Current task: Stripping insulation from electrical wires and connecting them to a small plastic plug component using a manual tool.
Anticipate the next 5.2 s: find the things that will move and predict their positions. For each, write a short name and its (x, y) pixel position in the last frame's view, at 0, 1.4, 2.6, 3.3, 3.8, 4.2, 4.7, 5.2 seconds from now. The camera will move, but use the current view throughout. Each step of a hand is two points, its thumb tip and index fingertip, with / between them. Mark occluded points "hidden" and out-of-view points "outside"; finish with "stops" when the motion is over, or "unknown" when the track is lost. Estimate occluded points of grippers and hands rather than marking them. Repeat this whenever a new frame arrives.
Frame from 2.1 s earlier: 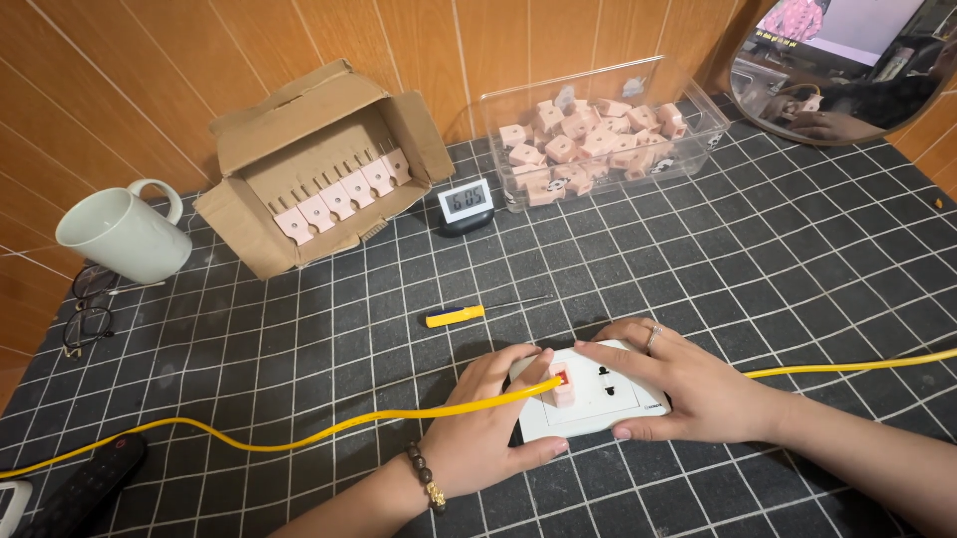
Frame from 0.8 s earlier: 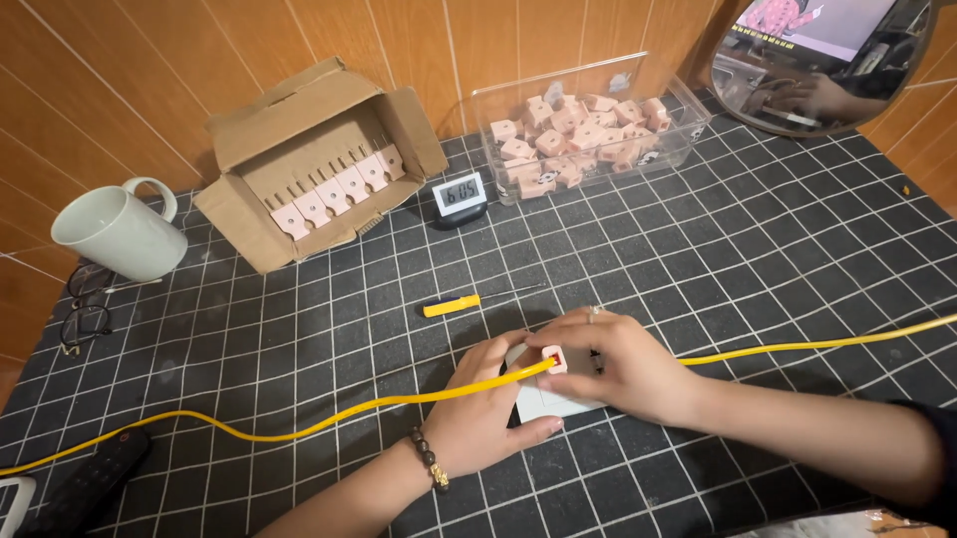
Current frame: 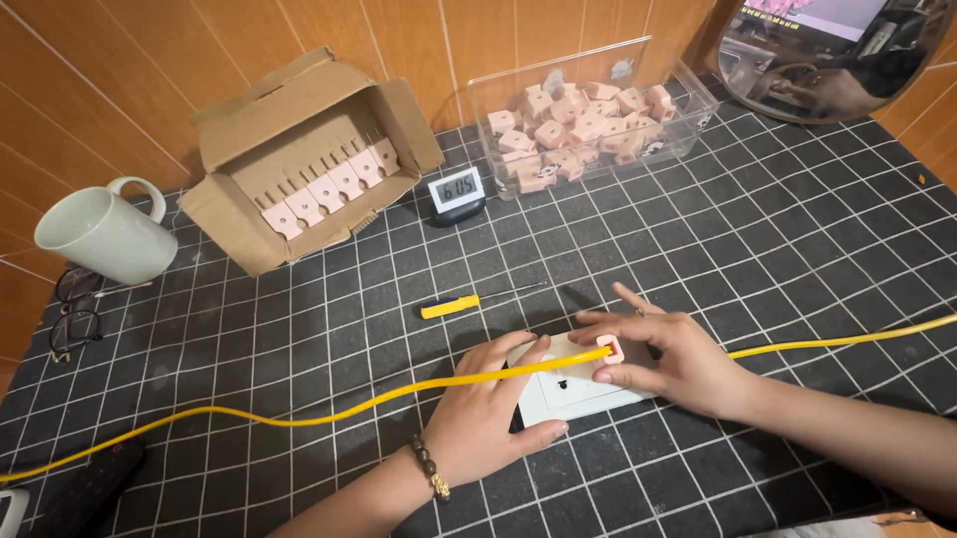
left hand: (563, 426)/(549, 341) (562, 426)/(544, 332) (562, 425)/(545, 340) (562, 427)/(537, 323) (562, 426)/(541, 325) (562, 426)/(547, 341) stops
right hand: (597, 384)/(575, 340) (617, 405)/(591, 303) (616, 402)/(579, 331) (617, 404)/(594, 295) (617, 405)/(593, 300) (615, 404)/(580, 327) stops

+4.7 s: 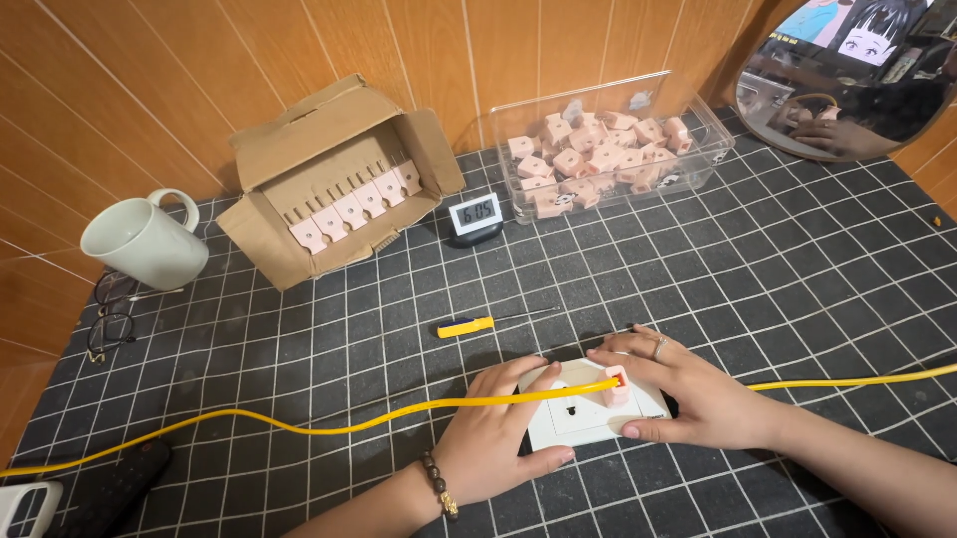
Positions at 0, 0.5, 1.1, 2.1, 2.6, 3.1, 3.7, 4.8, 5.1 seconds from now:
right hand: (624, 434)/(592, 357) (623, 432)/(592, 357) (624, 433)/(591, 358) (624, 433)/(593, 358) (624, 432)/(592, 359) (624, 432)/(592, 359) (624, 433)/(593, 355) (623, 433)/(594, 353) (625, 435)/(603, 334)

